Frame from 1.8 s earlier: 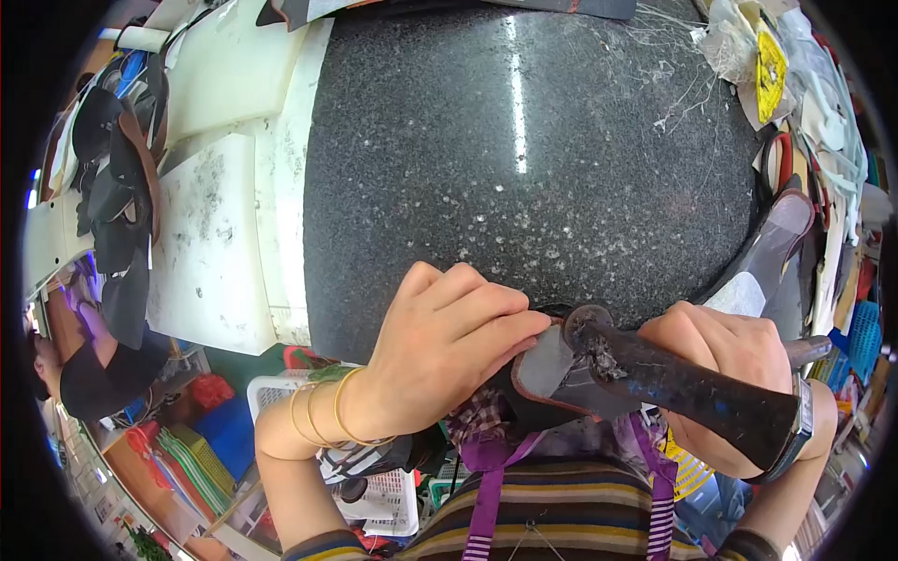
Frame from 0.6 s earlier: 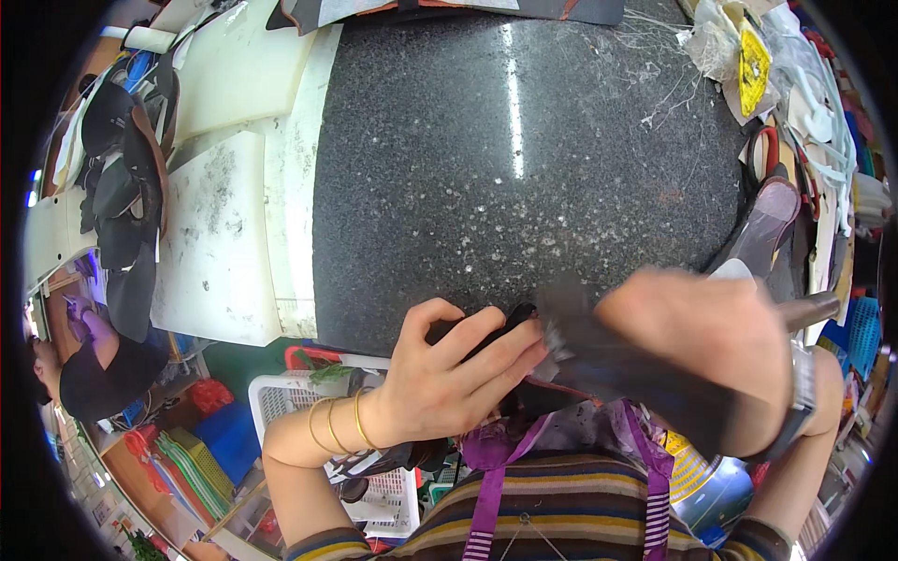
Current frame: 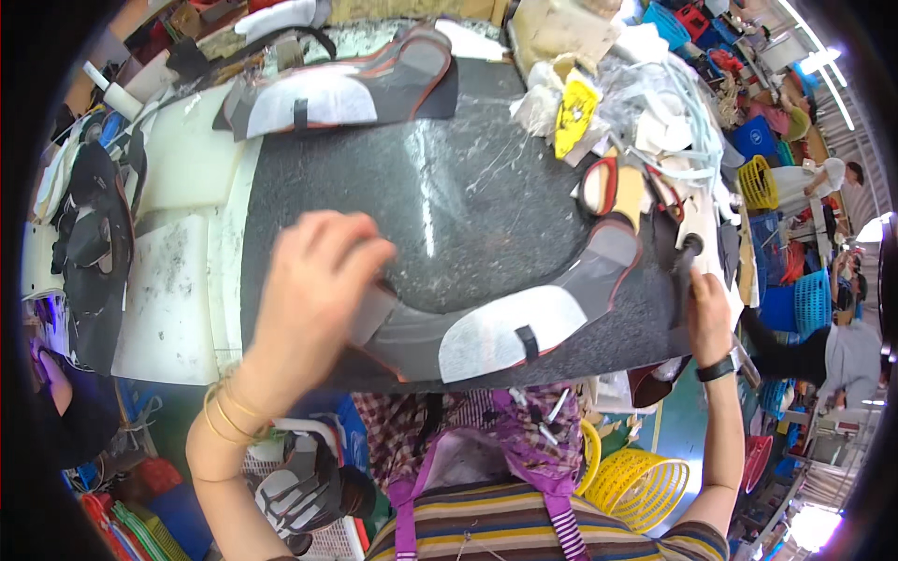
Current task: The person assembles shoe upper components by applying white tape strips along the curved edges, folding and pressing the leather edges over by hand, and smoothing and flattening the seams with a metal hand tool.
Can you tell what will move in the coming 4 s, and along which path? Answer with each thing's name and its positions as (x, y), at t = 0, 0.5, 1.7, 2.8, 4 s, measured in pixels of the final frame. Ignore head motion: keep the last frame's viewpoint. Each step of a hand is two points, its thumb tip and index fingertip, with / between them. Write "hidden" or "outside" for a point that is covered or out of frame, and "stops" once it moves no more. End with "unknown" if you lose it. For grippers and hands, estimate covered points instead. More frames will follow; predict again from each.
gray and black shoe upper: (505, 332) (454, 318) (472, 277) stops
white tape strip: hidden hidden (692, 118) (680, 126) (718, 280)
left hand: (361, 286)/(381, 246) (461, 372)/(479, 354) (682, 84)/(687, 90) (671, 128)/(673, 116) (717, 234)/(718, 222)
right hand: (694, 301)/(690, 269) (553, 305)/(537, 266) (709, 115)/(708, 114) (692, 126)/(691, 113) (737, 227)/(665, 226)

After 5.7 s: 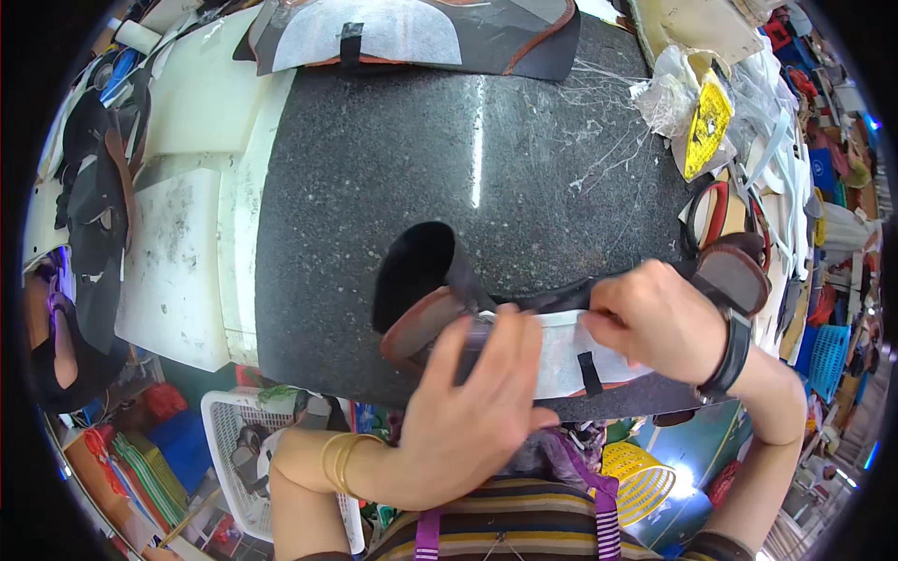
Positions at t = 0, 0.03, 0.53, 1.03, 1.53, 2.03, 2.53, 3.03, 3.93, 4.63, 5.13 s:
gray and black shoe upper: (568, 351) (577, 352) (520, 361) (516, 362) (506, 372) (599, 390) (535, 350) (543, 375) (543, 374) (530, 390) (521, 391)
white tape strip: (554, 318) (569, 316) (535, 330) (544, 347) (544, 354) (603, 337) (527, 340) hidden hidden hidden hidden
left hand: (539, 414)/(535, 342) (549, 409)/(542, 340) (530, 411)/(551, 373) (550, 423)/(579, 383) (579, 421)/(620, 388) (577, 453)/(633, 424) (533, 412)/(563, 368) (444, 423)/(481, 381) (452, 342)/(495, 288) (424, 409)/(428, 357) (367, 376)/(368, 349)
right hand: (592, 326)/(611, 322) (593, 326)/(611, 319) (614, 377)/(640, 377) (639, 383)/(660, 377) (646, 357)/(660, 357) (557, 430)/(523, 383) (550, 351)/(548, 310) (542, 409)/(542, 372) (511, 420)/(517, 399) (473, 418)/(458, 389) (444, 427)/(426, 411)

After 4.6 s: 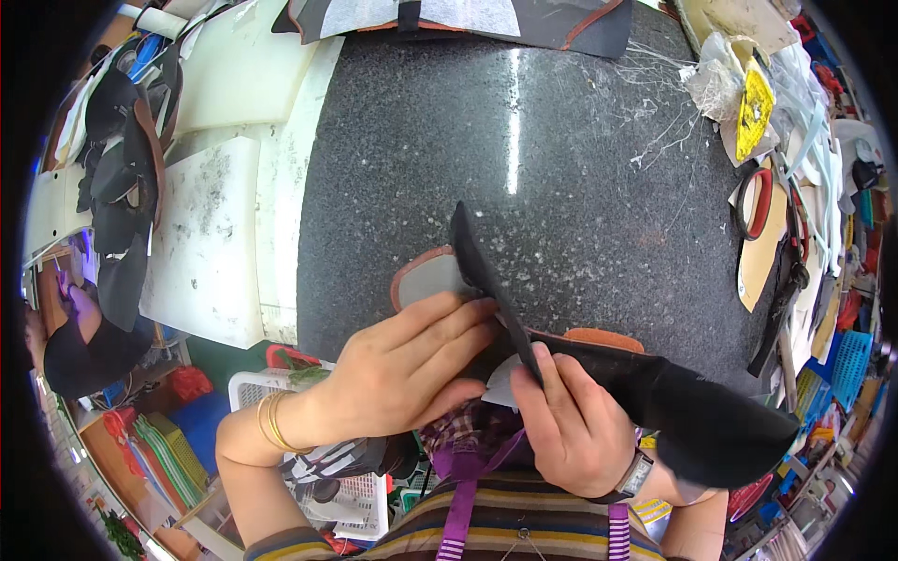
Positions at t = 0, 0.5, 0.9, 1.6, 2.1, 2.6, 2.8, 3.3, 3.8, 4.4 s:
gray and black shoe upper: (582, 372) (563, 374) (565, 376) (575, 367) (593, 371) (557, 322) (538, 321) (546, 344) (542, 358) (541, 356)
left hand: (473, 390)/(482, 334) (421, 352)/(419, 325) (454, 346)/(451, 340) (469, 293)/(454, 269) (465, 379)/(500, 334) (593, 402)/(617, 325) (581, 371)/(621, 323) (571, 408)/(598, 355) (624, 398)/(657, 348) (632, 385)/(656, 353)
right hand: (525, 400)/(514, 368) (493, 410)/(476, 392) (495, 403)/(455, 372) (482, 397)/(489, 389) (510, 436)/(498, 398) (656, 401)/(645, 374) (644, 396)/(634, 374) (679, 396)/(666, 378) (698, 369)/(692, 337) (685, 300)/(682, 281)

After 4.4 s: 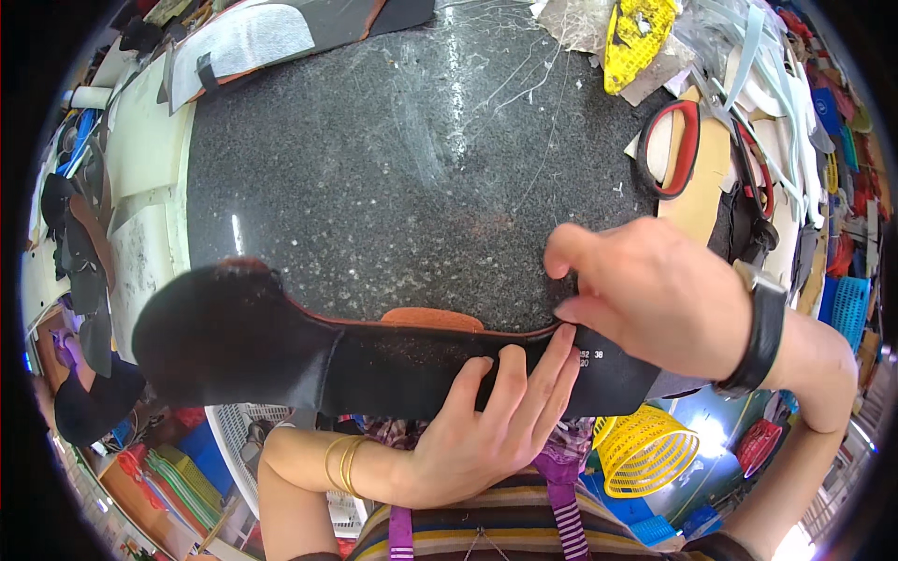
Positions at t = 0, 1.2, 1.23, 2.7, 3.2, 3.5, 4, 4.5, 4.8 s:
metal hammer with wooden handle: (758, 250) (758, 250) (758, 250) (758, 250) (758, 250) (758, 250) (758, 250) (738, 270) (756, 326)
gray and black shoe upper: (421, 365) (442, 352) (438, 351) (73, 280) stops
gray and black shoe upper: (260, 39) hidden hidden (264, 74) (268, 30) outside hidden (339, 383) (410, 400)
left hand: (532, 390)/(557, 354) (416, 415)/(446, 373) (416, 417)/(445, 371) (339, 130)/(304, 21) (251, 53)/(277, 31) outside unknown
right hand: (583, 291)/(575, 268) (542, 424)/(502, 398) (542, 426)/(500, 404) (329, 29)/(339, 20) unknown

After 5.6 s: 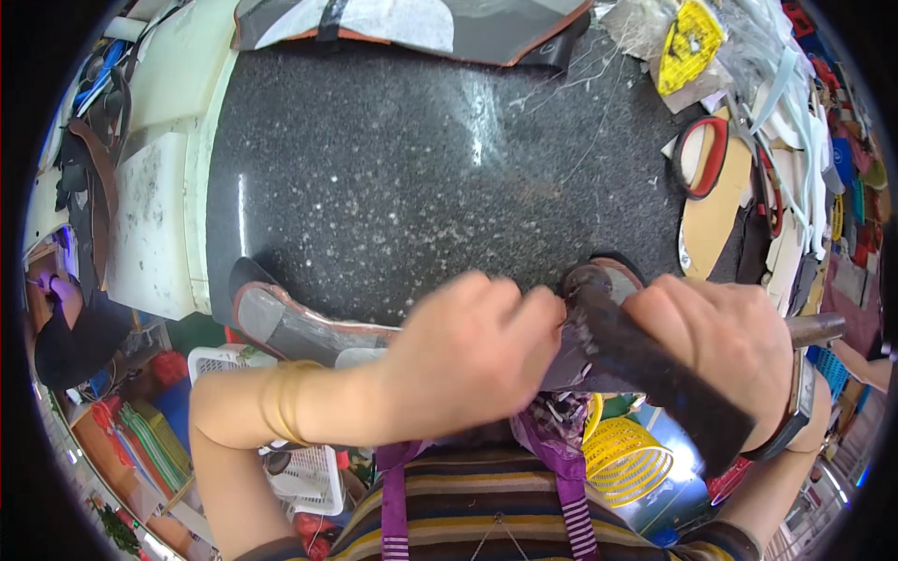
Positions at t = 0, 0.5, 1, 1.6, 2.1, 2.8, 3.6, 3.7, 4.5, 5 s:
metal hammer with wooden handle: (666, 372) (645, 395) (627, 411) (582, 420) (655, 361) (642, 376) (555, 440) (548, 410) (582, 389) (533, 423)
gray and black shoe upper: (421, 351) (450, 367) (461, 371) (449, 376) (504, 351) (507, 351) (481, 367) (474, 361) (546, 321) (548, 312)
left hand: (519, 337)/(530, 312) (466, 348)/(487, 341) (423, 360)/(446, 348) (390, 364)/(399, 355) (441, 323)/(454, 295) (431, 341)/(460, 313) (386, 351)/(418, 331) (376, 345)/(399, 329) (383, 336)/(422, 318) (376, 318)/(388, 273)
right hand: (637, 364)/(643, 331) (612, 380)/(624, 350) (586, 404)/(608, 377) (531, 425)/(548, 389) (631, 379)/(642, 362) (619, 358)/(627, 351) (530, 408)/(539, 395) (511, 405)/(519, 384) (537, 391)/(554, 363) (489, 412)/(514, 384)

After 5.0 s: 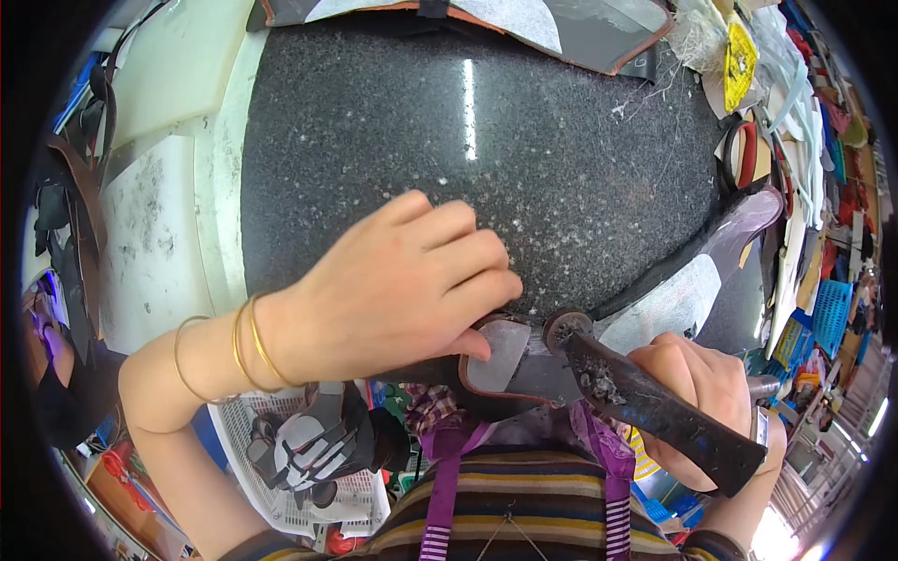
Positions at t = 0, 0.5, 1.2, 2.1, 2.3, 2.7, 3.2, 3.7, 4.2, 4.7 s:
metal hammer with wooden handle: (659, 407) (641, 405) (758, 295) (751, 291) (751, 291) (751, 291) (751, 291) hidden hidden hidden
gray and black shoe upper: (659, 309) (658, 308) (599, 294) (636, 215) (656, 255) (651, 241) (651, 241) (602, 199) (575, 295) (585, 289)
white tape strip: hidden hidden hidden (781, 74) (735, 56) (818, 83) hidden (820, 462) (591, 373) (570, 363)
left hand: (475, 336)/(491, 287) (460, 345)/(486, 318) (444, 213)/(493, 180) (590, 307)/(634, 282) (629, 267)/(673, 240) unknown
right hand: (615, 406)/(636, 377) (597, 404)/(618, 372) (752, 321)/(764, 286) (810, 64)/(811, 71) (752, 51)/(756, 67) unknown

